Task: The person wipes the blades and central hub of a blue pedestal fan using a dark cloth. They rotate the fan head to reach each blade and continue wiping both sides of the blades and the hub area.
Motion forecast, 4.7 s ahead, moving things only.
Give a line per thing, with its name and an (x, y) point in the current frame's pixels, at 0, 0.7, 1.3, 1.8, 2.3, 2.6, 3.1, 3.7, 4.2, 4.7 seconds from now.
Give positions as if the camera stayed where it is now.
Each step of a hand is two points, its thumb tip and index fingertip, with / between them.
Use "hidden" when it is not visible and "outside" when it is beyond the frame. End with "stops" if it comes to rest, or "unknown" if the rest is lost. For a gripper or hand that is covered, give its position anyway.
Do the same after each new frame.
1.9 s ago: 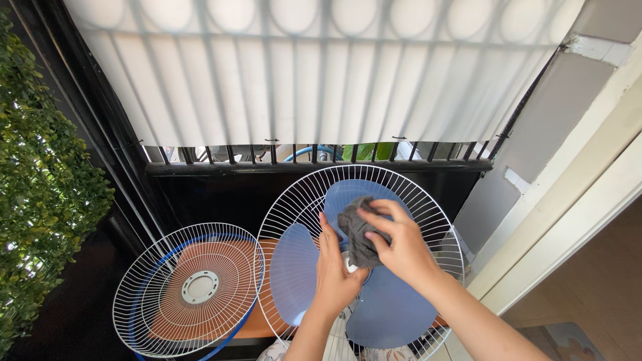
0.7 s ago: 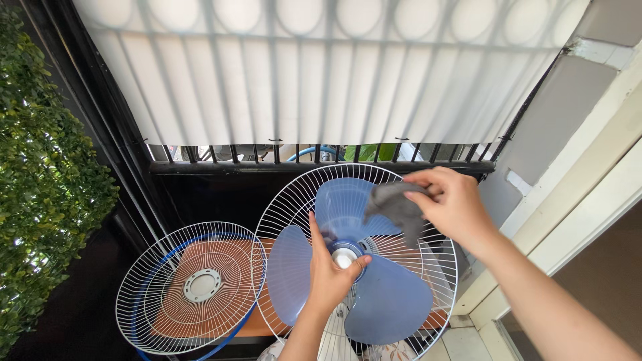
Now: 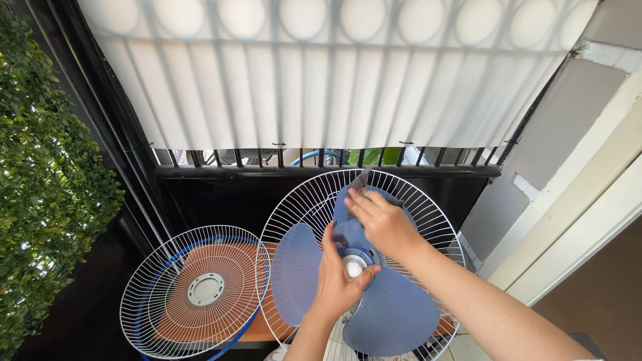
dark grey cloth: (365, 193) (412, 247) (385, 207) (352, 248) (357, 251) (376, 263) (340, 246) (384, 229) (337, 221) (363, 234)
left hand: (379, 269)/(330, 224) (382, 270)/(330, 223) (379, 271)/(332, 227) (381, 278)/(335, 230) (386, 284)/(339, 227) (379, 286)/(334, 229) (378, 285)/(337, 229) (372, 278)/(326, 230) (373, 279)/(316, 233) (371, 277)/(323, 230)
right hand: (368, 216)/(349, 197) (412, 237)/(401, 218) (389, 213)/(379, 200) (360, 246)/(356, 226) (359, 252)/(356, 245) (375, 269)/(374, 257) (343, 240)/(335, 230) (393, 230)/(389, 222) (340, 241)/(325, 223) (374, 240)/(360, 234)

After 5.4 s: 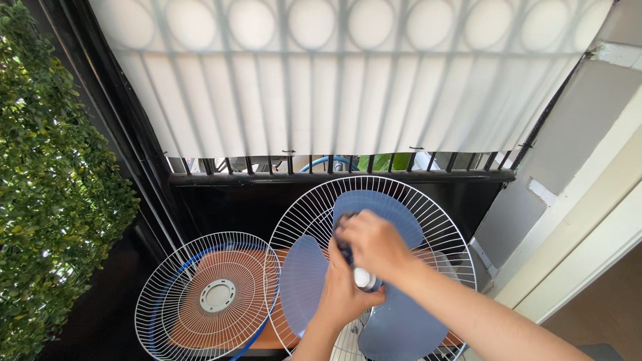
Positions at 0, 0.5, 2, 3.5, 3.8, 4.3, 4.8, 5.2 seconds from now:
dark grey cloth: (345, 239) (355, 189) (435, 233) (373, 247) (368, 249) (363, 239) (381, 197) (369, 242)
left hand: (383, 289)/(334, 233) (386, 291)/(337, 239) (387, 273)/(303, 247) (386, 271)/(360, 246) (381, 273)/(357, 230) (385, 269)/(352, 227) (384, 275)/(353, 234) (383, 275)/(352, 230)
right hand: (356, 238)/(343, 228) (363, 205)/(349, 194) (438, 230)/(440, 215) (377, 255)/(371, 238) (373, 257)/(365, 242) (366, 247)/(359, 235) (383, 202)/(383, 194) (383, 261)/(368, 247)

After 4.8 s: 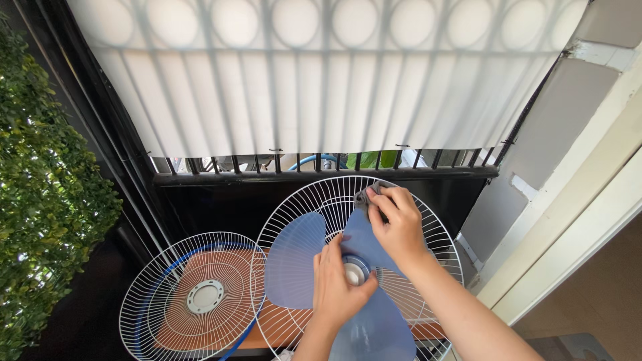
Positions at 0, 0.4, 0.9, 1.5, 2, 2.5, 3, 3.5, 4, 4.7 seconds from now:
dark grey cloth: (369, 197) (358, 242) (393, 262) (386, 235) (351, 220) (369, 217) (412, 267) (333, 251) (348, 256) (343, 250)
left hand: (373, 274)/(342, 234) (372, 275)/(341, 231) (365, 269)/(331, 229) (364, 267)/(329, 236) (375, 267)/(334, 235) (368, 264)/(330, 237) (365, 260)/(326, 239) (373, 273)/(320, 243) (375, 279)/(324, 243) (381, 283)/(332, 239)
right hand: (371, 201)/(370, 194) (372, 261)/(357, 247) (404, 270)/(395, 255) (387, 250)/(380, 237) (361, 231)/(345, 215) (378, 220)/(367, 205) (425, 268)/(411, 256) (336, 257)/(335, 249) (359, 248)/(361, 249) (351, 247)/(342, 238)

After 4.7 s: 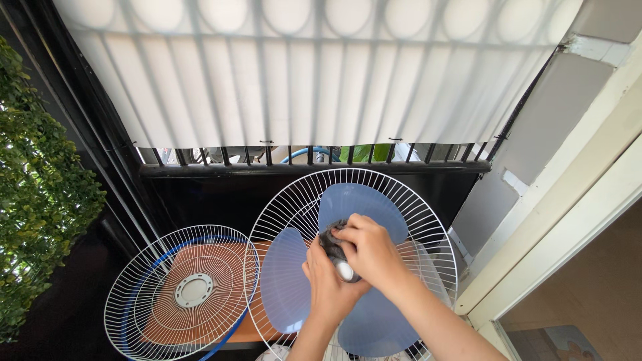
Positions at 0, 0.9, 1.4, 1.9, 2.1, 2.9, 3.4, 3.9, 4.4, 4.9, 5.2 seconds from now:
dark grey cloth: (334, 244) (380, 227) (342, 191) (347, 186) (345, 217) (349, 229) (403, 228) (333, 240) (370, 262) (333, 231) (357, 184)
left hand: (372, 276)/(323, 233) (360, 276)/(308, 232) (367, 283)/(321, 233) (365, 285)/(320, 233) (361, 281)/(317, 231) (363, 285)/(321, 233) (360, 284)/(317, 232) (364, 287)/(321, 233) (356, 280)/(314, 233) (375, 286)/(332, 231) (371, 286)/(328, 230)
right hand: (342, 241)/(333, 232) (381, 224)/(380, 210) (351, 196)/(345, 189) (352, 200)/(346, 190) (355, 230)/(343, 221) (364, 240)/(346, 230) (403, 244)/(396, 232) (346, 244)/(334, 235) (374, 259)/(371, 251) (334, 240)/(330, 234) (360, 199)/(353, 187)

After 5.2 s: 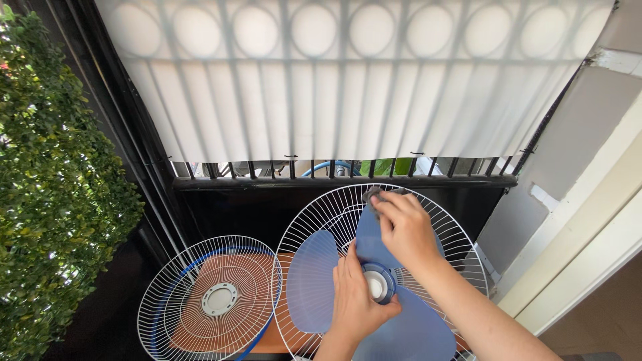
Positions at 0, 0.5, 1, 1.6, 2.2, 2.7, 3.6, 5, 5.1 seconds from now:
dark grey cloth: (379, 197) (383, 200) (376, 205) (405, 216) (437, 249) (423, 283) (409, 250) (399, 232) (400, 235)
left hand: (394, 299)/(350, 242) (395, 298)/(349, 238) (393, 300)/(352, 243) (394, 307)/(356, 245) (392, 299)/(351, 244) (386, 294)/(340, 246) (386, 294)/(342, 243) (392, 310)/(371, 238) (388, 310)/(367, 239)
right hand: (383, 212)/(375, 200) (382, 216)/(374, 202) (378, 226)/(368, 212) (399, 210)/(395, 204) (430, 237)/(433, 230) (434, 266)/(426, 260) (425, 260)/(420, 242) (389, 224)/(380, 231) (392, 224)/(383, 227)

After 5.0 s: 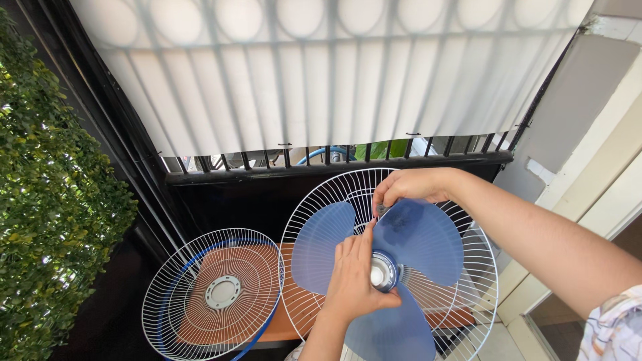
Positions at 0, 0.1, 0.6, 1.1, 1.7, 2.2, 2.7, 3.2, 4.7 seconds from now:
dark grey cloth: (396, 216) (398, 218) (407, 230) (396, 239) (413, 255) (425, 273) (428, 265) (420, 243) (412, 244)
blue three-blade fan rotor: (378, 273) (376, 271) (372, 275) (378, 279) (376, 278) (392, 278) (395, 275) (382, 278) (375, 267)
left hand: (393, 293)/(369, 223) (388, 293)/(365, 224) (384, 300)/(364, 247) (390, 302)/(373, 251) (387, 302)/(371, 250) (400, 304)/(394, 251) (405, 298)/(390, 246) (395, 301)/(375, 252) (390, 274)/(382, 222)
right hand: (386, 207)/(377, 215) (390, 208)/(381, 211) (392, 219)/(380, 221) (384, 191)/(386, 235) (374, 239)/(388, 260) (419, 273)/(408, 273) (420, 268)/(406, 251) (416, 248)/(413, 235) (423, 198)/(398, 225)

